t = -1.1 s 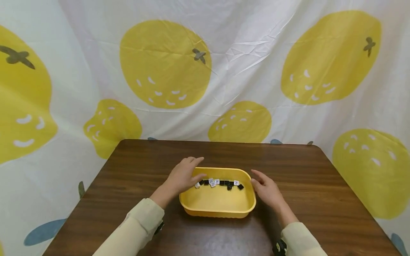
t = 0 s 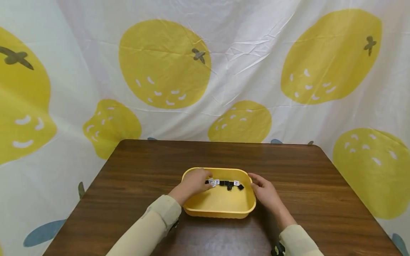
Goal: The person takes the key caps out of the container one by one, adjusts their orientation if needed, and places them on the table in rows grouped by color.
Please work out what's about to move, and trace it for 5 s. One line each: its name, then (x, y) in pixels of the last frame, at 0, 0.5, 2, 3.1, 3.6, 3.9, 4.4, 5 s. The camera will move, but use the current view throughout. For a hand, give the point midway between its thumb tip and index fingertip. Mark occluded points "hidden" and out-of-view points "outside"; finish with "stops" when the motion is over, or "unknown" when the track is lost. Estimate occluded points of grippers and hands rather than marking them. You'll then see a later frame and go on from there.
white keycap: (213, 185) (213, 185) (216, 180) (192, 161) (172, 167) (168, 173) (166, 178) (166, 178)
left hand: (214, 179) (214, 183) (219, 178) (196, 159) (177, 164) (173, 170) (171, 175) (176, 167)

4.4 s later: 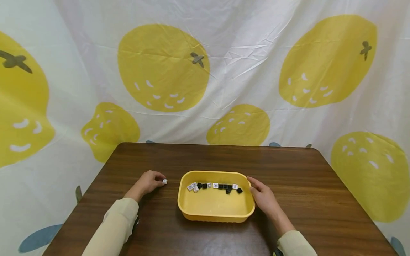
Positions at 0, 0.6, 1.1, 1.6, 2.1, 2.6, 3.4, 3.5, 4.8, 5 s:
white keycap: (209, 185) (209, 185) (209, 185) (209, 185) (209, 185) (209, 187) (212, 185) (212, 185) (208, 179) (205, 175)
left hand: (170, 178) (175, 170) (189, 167) (207, 175) (212, 182) (211, 184) (213, 184) (213, 183) (212, 175) (209, 173)

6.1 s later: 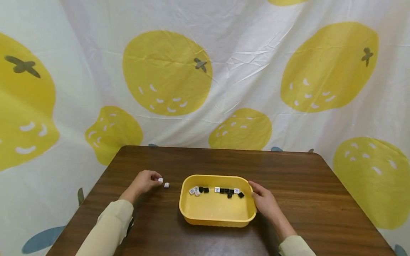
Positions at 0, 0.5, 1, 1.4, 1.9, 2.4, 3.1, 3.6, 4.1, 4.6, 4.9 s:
white keycap: (197, 193) (197, 193) (197, 193) (197, 193) (197, 193) hidden hidden (200, 189) (173, 169) (155, 181) (156, 183)
left hand: (166, 178) (168, 182) (168, 179) (183, 170) (201, 177) (205, 185) (202, 189) (204, 187) (180, 167) (161, 179) (162, 181)

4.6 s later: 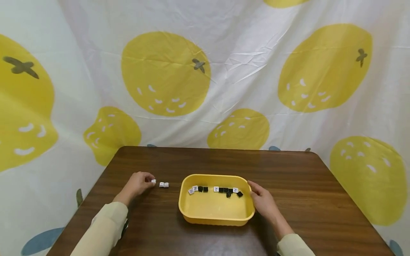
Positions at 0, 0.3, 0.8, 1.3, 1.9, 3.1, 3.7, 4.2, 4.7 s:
left hand: (160, 179) (161, 181) (163, 181) (166, 176) (203, 173) (218, 189) (217, 192) (218, 186) (219, 186)

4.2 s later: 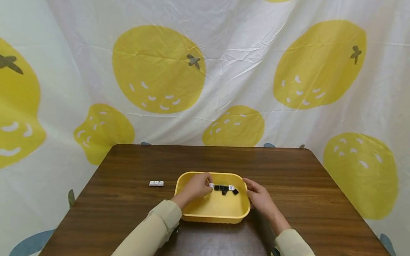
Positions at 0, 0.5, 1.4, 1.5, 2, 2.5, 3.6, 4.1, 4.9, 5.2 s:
white keycap: (211, 186) (211, 186) (203, 177) (200, 175) (178, 170) (148, 175) (147, 184) stops
left hand: (214, 184) (215, 184) (207, 174) (204, 173) (182, 169) (155, 172) (153, 180) (153, 177) (198, 168) (223, 178)

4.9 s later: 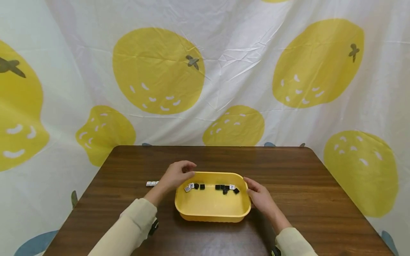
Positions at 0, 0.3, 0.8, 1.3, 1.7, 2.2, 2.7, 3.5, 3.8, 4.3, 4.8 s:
white keycap: (232, 187) (232, 187) (232, 187) (231, 191) (231, 195) (227, 188) (222, 185) (191, 166) (170, 166) (143, 179) (143, 184)
left hand: (199, 168) (224, 178) (233, 184) (233, 190) (232, 193) (227, 187) (224, 181) (197, 165) (175, 164) (149, 176) (149, 181)

